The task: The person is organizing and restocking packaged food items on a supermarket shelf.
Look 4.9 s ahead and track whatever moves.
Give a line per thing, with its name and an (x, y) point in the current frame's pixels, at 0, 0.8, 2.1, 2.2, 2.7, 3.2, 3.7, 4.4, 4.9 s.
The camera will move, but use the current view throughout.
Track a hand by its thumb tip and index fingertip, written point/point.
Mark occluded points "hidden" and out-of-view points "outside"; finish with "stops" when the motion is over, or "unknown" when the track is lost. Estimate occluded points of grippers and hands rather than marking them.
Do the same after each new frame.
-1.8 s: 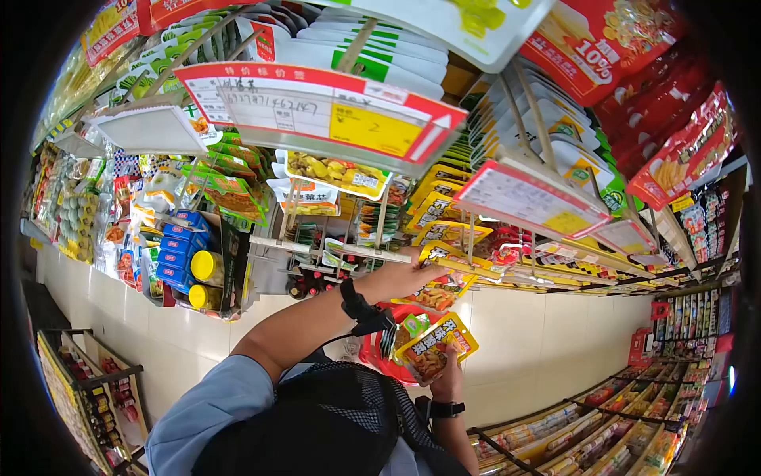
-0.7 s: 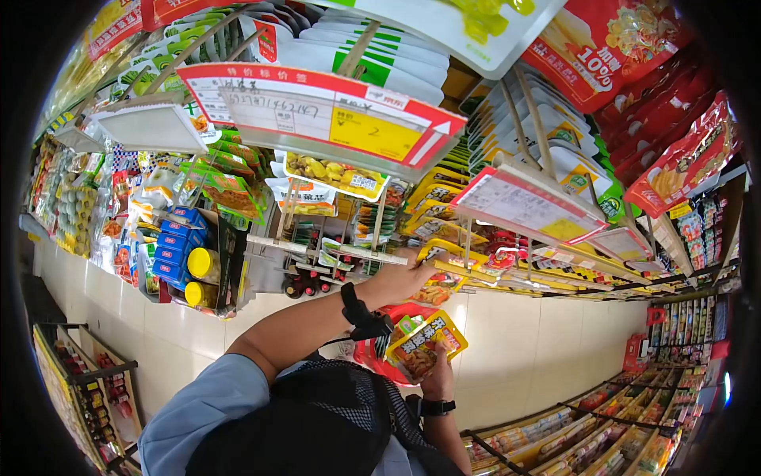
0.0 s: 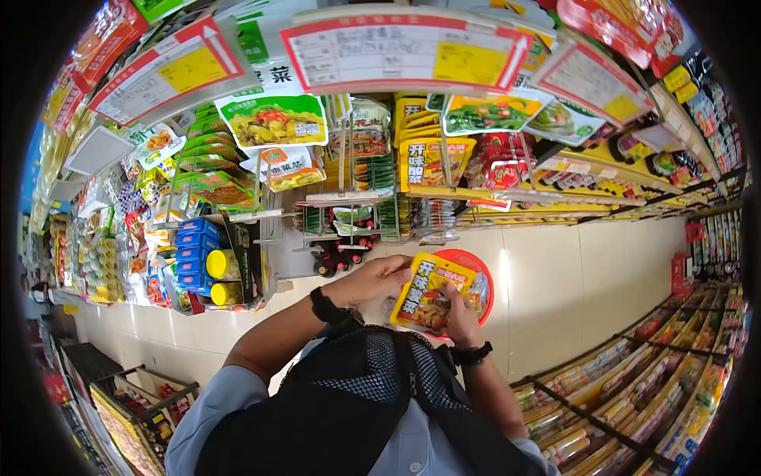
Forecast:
yellow pickled vegetable packet: (432, 294) (454, 217) (432, 167) stops
white and green vegetable pouch: (419, 298) (419, 298) (419, 298) (419, 298) (419, 298) (417, 290) (426, 291) (439, 292) (329, 284)
left hand: (411, 273)/(419, 268) (436, 211)/(442, 206) (380, 270)/(377, 250) (357, 314)/(354, 305) (324, 322)/(318, 322) (332, 336)/(328, 335) (334, 336)/(331, 336) (362, 315)/(358, 300) (312, 297)/(332, 281)
right hand: (451, 284)/(435, 286) (468, 296)/(447, 302) (454, 313)/(445, 314) (450, 336)/(445, 342) (448, 314)/(450, 318) (415, 302)/(432, 291) (423, 300)/(440, 288) (441, 301)/(447, 290) (310, 339)/(327, 291)

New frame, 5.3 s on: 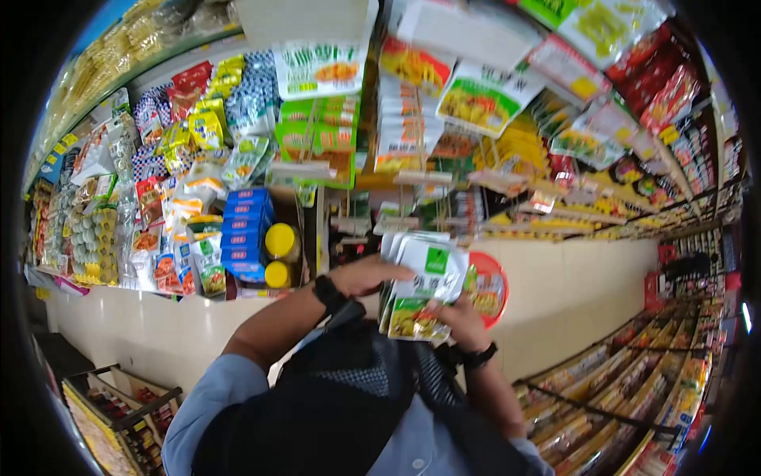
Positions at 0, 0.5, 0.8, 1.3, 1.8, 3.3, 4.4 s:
white and green vegetable pouch: hidden (390, 267) (401, 268) (445, 197) (513, 140) (474, 94) hidden
white and green vegetable pouch: hidden hidden hidden hidden hidden (488, 270) (516, 130)
white and green vegetable pouch: (426, 287) (436, 300) (441, 304) (470, 308) (473, 320) (499, 286) (505, 294)
left hand: (411, 275)/(424, 268) (413, 274)/(424, 264) (425, 265)/(425, 269) (461, 180)/(456, 181) (529, 86)/(534, 83) (515, 274)/(508, 271) (522, 83)/(521, 73)
right hand: (428, 306)/(427, 284) (445, 301)/(443, 282) (457, 300)/(449, 281) (491, 315)/(481, 287) (490, 324)/(483, 302) (524, 285)/(517, 269) (523, 291)/(521, 274)

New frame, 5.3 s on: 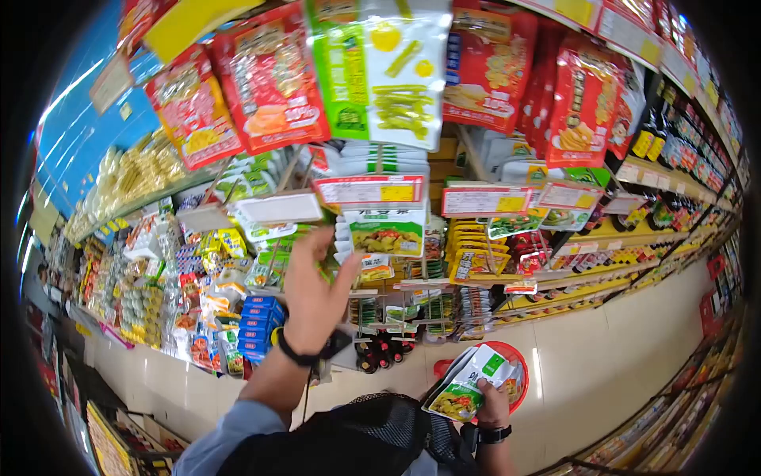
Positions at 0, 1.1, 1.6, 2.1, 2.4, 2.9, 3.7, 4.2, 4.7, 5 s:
white and green vegetable pouch: hidden (411, 363) (382, 263) (386, 240) (386, 239) (389, 219) (389, 219) hidden hidden hidden
white and green vegetable pouch: hidden (426, 376) (448, 382) (450, 382) (450, 380) (444, 386) (388, 283) (386, 246) (385, 243) (380, 239)
white and green vegetable pouch: (472, 383) (454, 390) (473, 394) stops
left hand: (357, 254)/(334, 238) (426, 357)/(429, 346) (365, 224)/(380, 215) (362, 200)/(364, 183) (366, 203)/(366, 187) (395, 340)/(390, 322) (361, 267)/(377, 260) (360, 215)/(372, 204) (362, 211)/(370, 201) (360, 206)/(365, 194)
right hand: (479, 381)/(483, 365) (459, 389)/(464, 369) (483, 393)/(490, 374) (486, 391)/(489, 375) (484, 390)/(488, 374) (483, 393)/(488, 376) (487, 387)/(492, 373) stops

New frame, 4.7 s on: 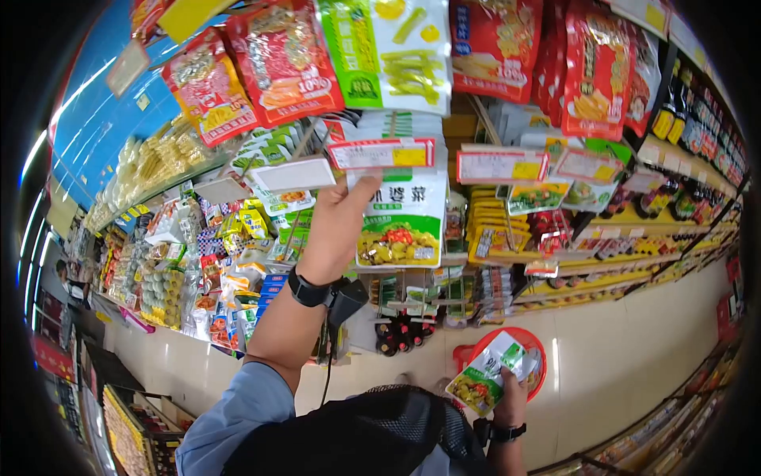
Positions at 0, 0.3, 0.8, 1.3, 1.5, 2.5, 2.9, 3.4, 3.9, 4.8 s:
white and green vegetable pouch: (401, 214) (396, 211) (397, 197) (397, 197) (397, 197) hidden hidden hidden hidden hidden
white and green vegetable pouch: (489, 374) (490, 376) (484, 373) (453, 361) (446, 346) (408, 213) (403, 211) (407, 204) stops
left hand: (375, 179)/(384, 169) (374, 174)/(380, 163) (389, 308)/(385, 288) (454, 333)/(462, 334) (442, 314)/(453, 315) (376, 172)/(379, 155) (381, 167)/(374, 154) (422, 230)/(405, 178) (434, 207)/(424, 163) (375, 390)/(368, 383)
right hand: (506, 369)/(507, 358) (507, 370)/(508, 359) (498, 371)/(499, 357) (474, 357)/(472, 346) (480, 362)/(478, 361) (499, 362)/(485, 366) (503, 361)/(489, 363) (504, 366)/(497, 367) (495, 365)/(488, 363) (501, 368)/(509, 379)

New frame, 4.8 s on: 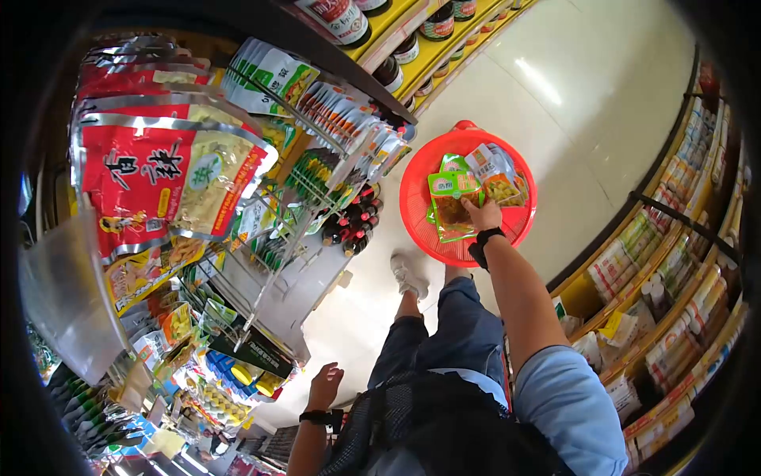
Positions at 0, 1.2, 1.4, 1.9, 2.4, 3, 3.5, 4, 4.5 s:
white and orange vegetable pouch: (497, 174) (501, 176) (512, 205) (329, 437) (302, 452) (319, 435) (334, 434) (349, 412) (324, 429)
left hand: (342, 373)/(335, 365) (345, 363)/(340, 354) (341, 355)/(336, 341) (270, 466)/(266, 449) outside/(256, 465) (274, 472)/(277, 460) outside/(287, 465) outside/(282, 446) outside/(273, 454)
right hand: (463, 201)/(487, 200) (506, 187)/(518, 171) (522, 219)/(526, 197) (330, 469)/(310, 442) (276, 463)/(278, 446) (324, 450)/(315, 430) (339, 438)/(325, 413) (357, 417)/(342, 390) (329, 448)/(314, 415)

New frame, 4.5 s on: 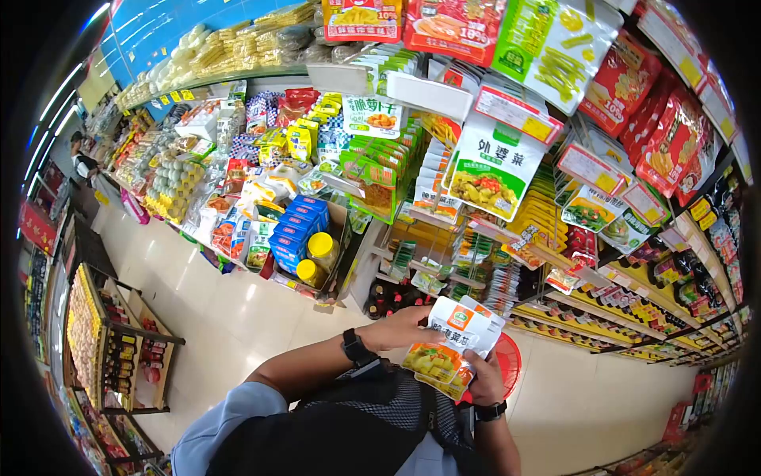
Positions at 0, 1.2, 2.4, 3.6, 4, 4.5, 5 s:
white and orange vegetable pouch: (452, 346) (427, 241) (434, 235) (437, 209) (437, 209) (437, 209) hidden
white and orange vegetable pouch: hidden (441, 368) (441, 359) (395, 342) (384, 316) (416, 240) (420, 231)
white and orange vegetable pouches: hidden hidden hidden (428, 328) (418, 348) (423, 356) (429, 356)
left hand: (445, 337)/(454, 319) (419, 220)/(428, 217) (424, 208)/(427, 207) (393, 323)/(402, 316) (382, 286)/(392, 289) (416, 216)/(419, 217) (416, 210)/(414, 211)
right hand: (467, 354)/(473, 335) (449, 371)/(453, 360) (451, 361)/(454, 351) (412, 343)/(426, 331) (422, 350)/(431, 338) (434, 358)/(437, 348) (442, 359)/(443, 350)

